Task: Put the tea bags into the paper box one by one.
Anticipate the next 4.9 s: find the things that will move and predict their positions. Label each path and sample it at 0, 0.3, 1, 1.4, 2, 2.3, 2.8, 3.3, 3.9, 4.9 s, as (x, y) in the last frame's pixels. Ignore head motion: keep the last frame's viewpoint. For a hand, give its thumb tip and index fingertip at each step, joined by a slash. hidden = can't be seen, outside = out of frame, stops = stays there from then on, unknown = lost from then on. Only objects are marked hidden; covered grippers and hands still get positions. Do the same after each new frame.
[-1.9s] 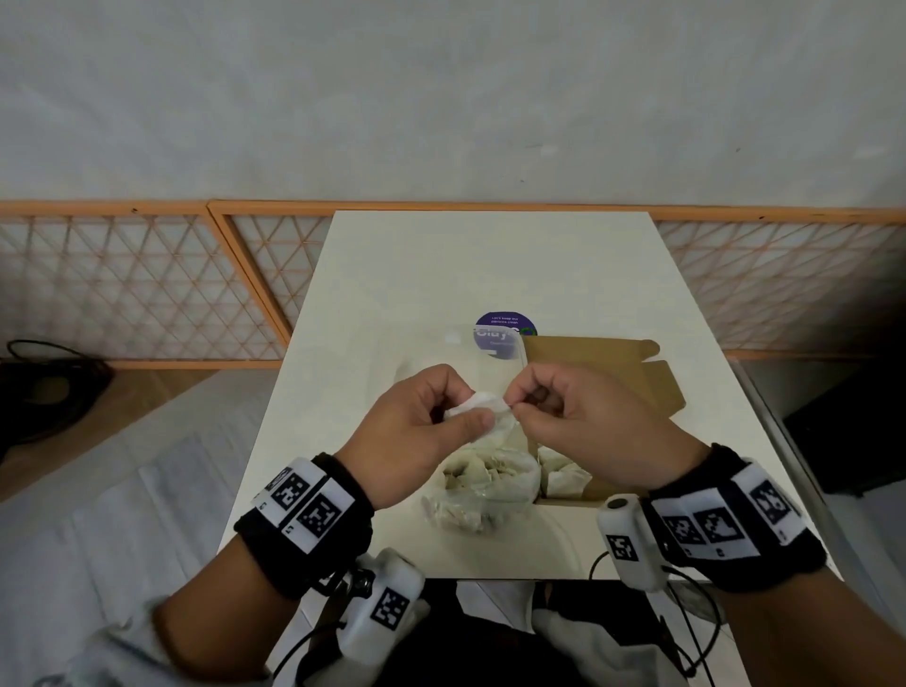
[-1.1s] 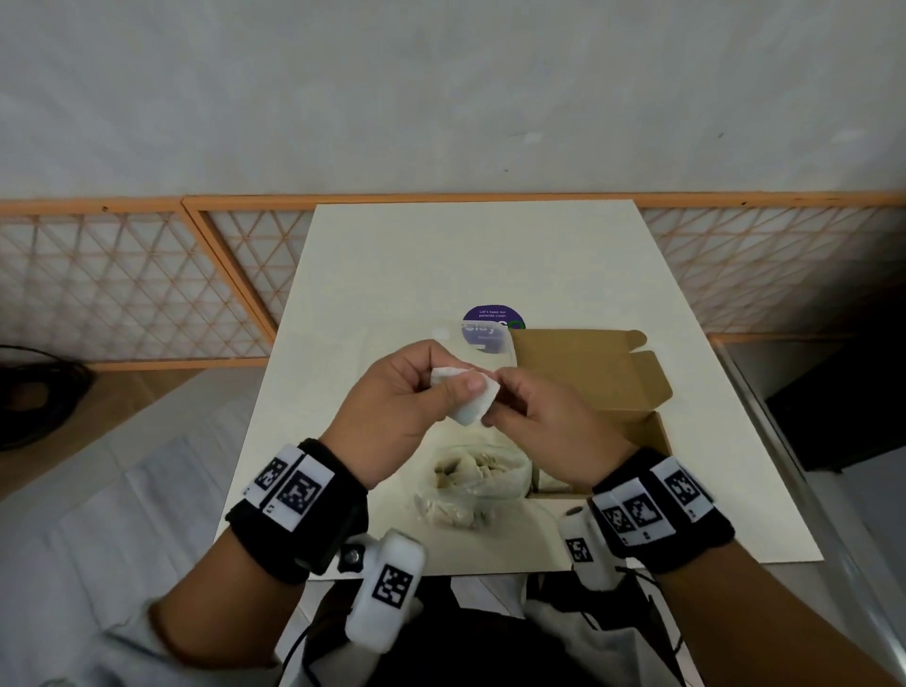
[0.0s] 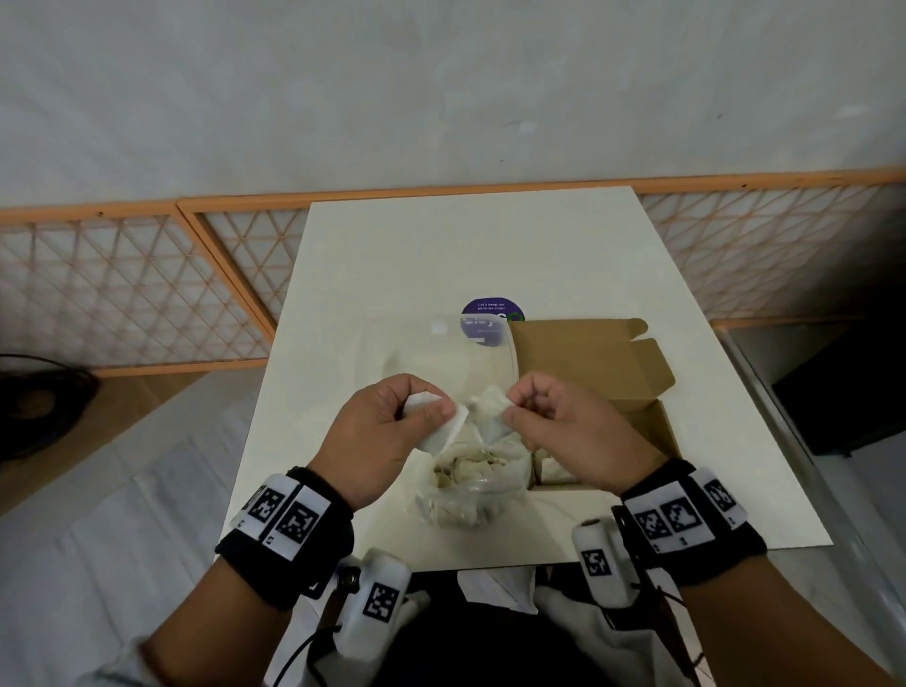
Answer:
white tea bag: (437, 424) (464, 450) (455, 393) (468, 386) (412, 402) (412, 413) (414, 415) (426, 433) (462, 478) (475, 440)
white tea bag: (491, 411) (500, 381) (494, 367) (475, 381) hidden hidden hidden hidden hidden hidden
white tea bag: hidden hidden hidden hidden hidden hidden hidden hidden (498, 448) (481, 397)
clear plastic bag of tea bags: (471, 482) (471, 482) (471, 482) (471, 482) (456, 488) (459, 489) (471, 479) (477, 484) (496, 484) (485, 481)
left hand: (445, 404)/(443, 413) (475, 428)/(473, 427) (482, 391)/(474, 391) (481, 364)/(473, 365) (423, 381)/(415, 365) (425, 393)/(417, 379) (418, 396)/(412, 386) (433, 415)/(431, 406) (474, 467)/(478, 426) (484, 413)/(481, 434)
right hand: (504, 416)/(507, 417) (521, 381)/(524, 389) (521, 362)/(519, 358) (502, 376)/(501, 369) (464, 452)/(484, 438) (480, 441)/(500, 455) (486, 438)/(498, 444) (501, 429)/(501, 437) (511, 409)/(513, 412) (530, 350)/(532, 339)

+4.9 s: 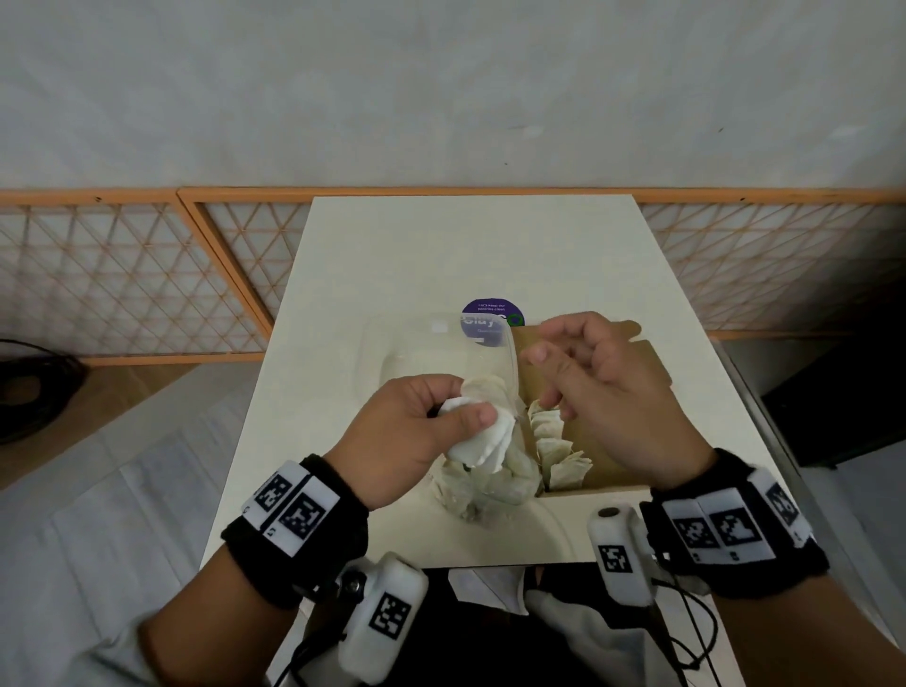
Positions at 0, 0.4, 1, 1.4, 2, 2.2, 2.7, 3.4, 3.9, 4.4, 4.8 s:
white tea bag: (478, 435) (476, 437) (471, 426) (486, 405) (483, 380) (485, 379) (516, 369) (633, 424) (576, 415) stops
white tea bag: (486, 392) (487, 389) (524, 375) (491, 395) hidden hidden hidden hidden hidden hidden hidden
left hand: (489, 408)/(484, 429) (497, 406)/(486, 424) (477, 406)/(473, 372) (505, 388)/(497, 382) (490, 358)/(479, 354) (489, 362)/(483, 353) (521, 360)/(513, 338) (477, 450)/(475, 446) (466, 467)/(463, 472) stops
right hand: (536, 347)/(538, 337) (497, 403)/(507, 397) (547, 354)/(548, 366) (519, 372)/(514, 378) (495, 395)/(499, 347) (497, 393)/(507, 331) (504, 390)/(491, 396) (638, 427)/(638, 436) (581, 417)/(587, 424) (568, 428)/(586, 440) (584, 417)/(582, 413)

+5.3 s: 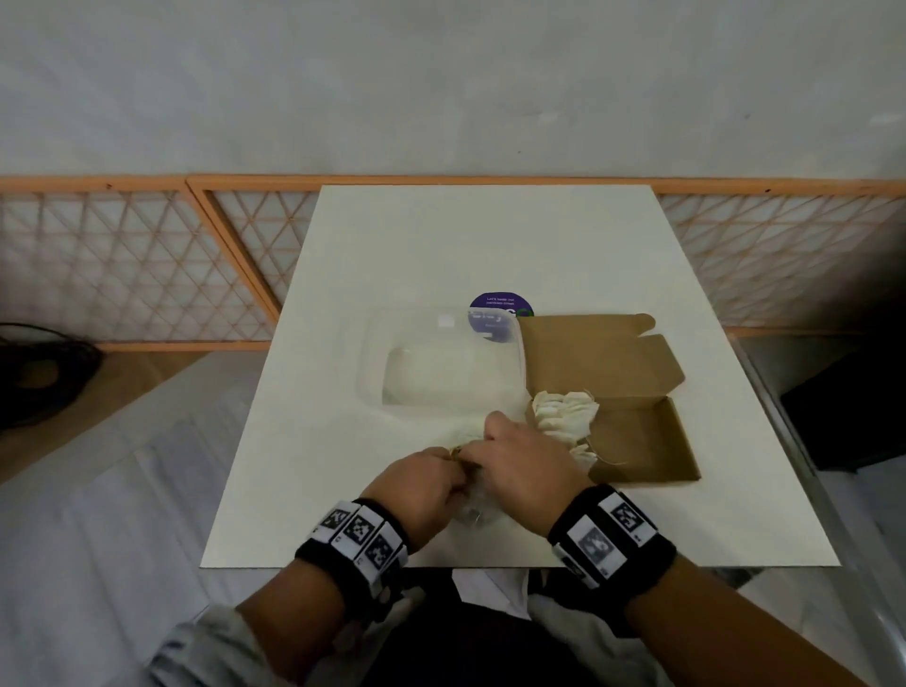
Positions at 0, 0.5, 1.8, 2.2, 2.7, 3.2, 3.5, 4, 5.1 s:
white tea bag: hidden hidden (475, 440) (473, 419) (454, 403) (418, 419) (414, 419) (466, 427) (400, 441)
white tea bag: hidden hidden hidden hidden hidden hidden (514, 405) (506, 396) (410, 440)
clear plastic bag of tea bags: (474, 499) (478, 461) (472, 479) (455, 485) stops
left hand: (467, 488)/(465, 490) (459, 473)/(453, 476) (475, 425)/(488, 422) (469, 426)/(486, 413) (454, 395)/(443, 402) (412, 403)/(412, 381) (405, 398)/(415, 404) (466, 423)/(472, 433) (389, 427)/(393, 420)
right hand: (477, 465)/(471, 468) (494, 432)/(495, 444) (498, 319)/(488, 326) (565, 258)/(558, 261) (489, 383)/(490, 387) (500, 428)/(502, 428) (517, 400)/(521, 409) (507, 401)/(506, 399) (469, 436)/(487, 461)

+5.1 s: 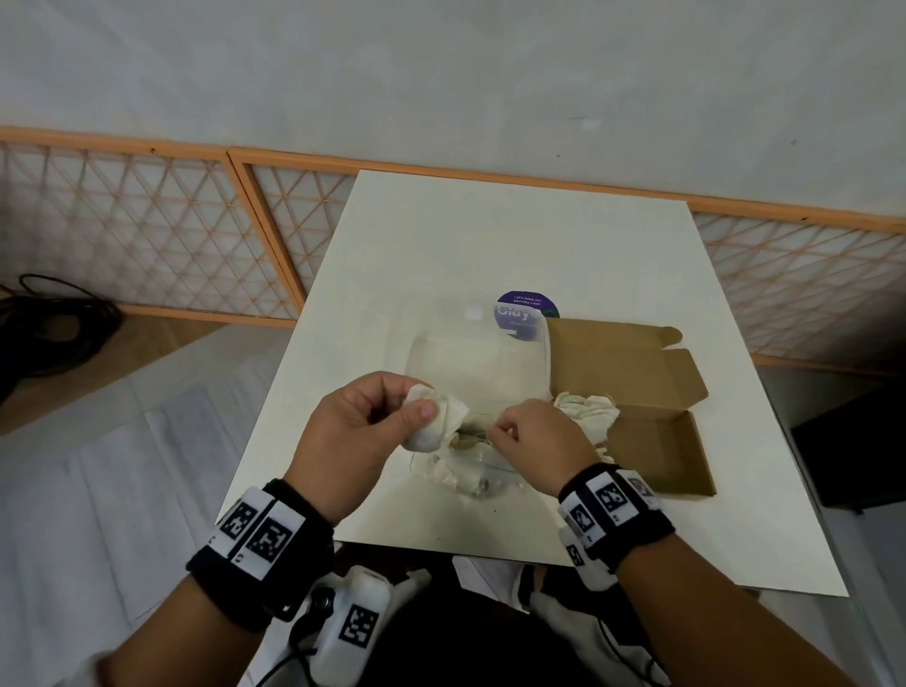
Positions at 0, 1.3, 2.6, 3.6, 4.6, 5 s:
white tea bag: (433, 421) (442, 465) (563, 444) (536, 376) (701, 379) (630, 434)
white tea bag: hidden (498, 408) (551, 437) hidden hidden hidden
left hand: (424, 405)/(428, 399) (447, 436)/(445, 440) (549, 423)/(548, 428) (514, 368)/(504, 336) (492, 397)/(481, 394) (470, 450)/(464, 447)
right hand: (492, 427)/(507, 454) (535, 352)/(540, 368) (574, 354)/(553, 347) (540, 339)/(510, 372) (681, 390)/(681, 384) (623, 447)/(634, 457)

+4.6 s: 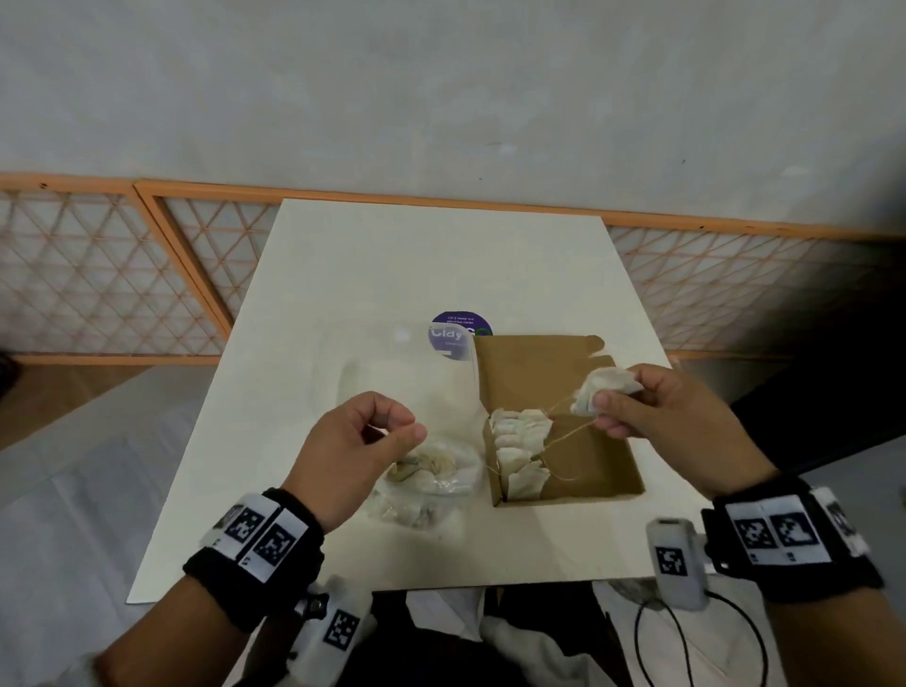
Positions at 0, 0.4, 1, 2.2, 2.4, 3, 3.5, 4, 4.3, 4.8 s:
white tea bag: (603, 391) (558, 445) (529, 481) stops
clear plastic bag of tea bags: (425, 484) (425, 484) (425, 484) (420, 489) (423, 496) (433, 503) (425, 497) (437, 488) (416, 492) (416, 492)
left hand: (418, 426)/(408, 424) (405, 481)/(400, 478) (409, 475)/(411, 478) (424, 437)/(420, 445) (429, 425)/(429, 431) (435, 481)/(426, 477) (458, 472)/(436, 448) (439, 478)/(428, 482) (457, 463)/(422, 423) (397, 450)/(408, 449)
right hand: (597, 399)/(596, 393) (557, 457)/(568, 465) (525, 434)/(549, 433) (452, 464)/(459, 449) (446, 480)/(452, 456) (456, 443)/(456, 458) (442, 433)/(445, 443) (455, 382)/(460, 394) (450, 368)/(454, 382) (462, 347)/(466, 363)

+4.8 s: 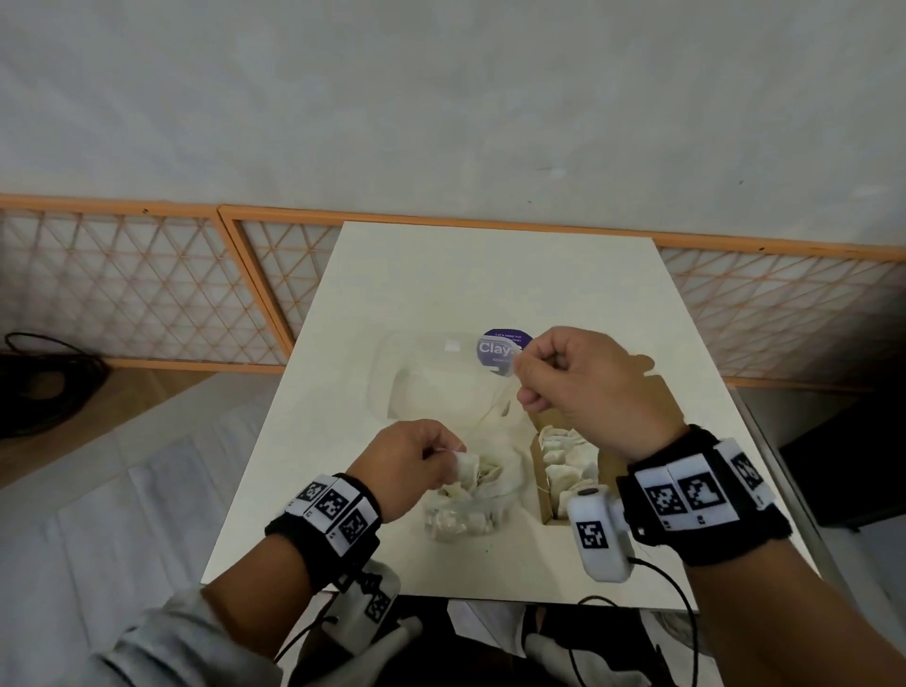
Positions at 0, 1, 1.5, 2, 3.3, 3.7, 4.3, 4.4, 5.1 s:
white tea bag: (466, 469) (465, 404) (474, 395) (446, 398) (429, 436) (450, 466) (495, 443) (499, 432) (517, 428)
white tea bag: hidden hidden hidden hidden hidden (505, 422) (577, 401) (592, 378) (565, 368)
left hand: (450, 458)/(460, 457) (466, 388)/(459, 360) (469, 370)/(471, 377) (433, 374)/(434, 382) (429, 409)/(440, 410) (452, 433)/(453, 445) (494, 408)/(498, 415) (495, 395)/(502, 401) (517, 404)/(511, 411)
right hand: (518, 360)/(522, 375) (480, 394)/(473, 361) (473, 388)/(472, 390) (483, 449)/(472, 449) (504, 355)/(511, 362) (524, 324)/(526, 331) (575, 256)/(584, 272) (587, 236)/(597, 253) (573, 242)/(579, 255)

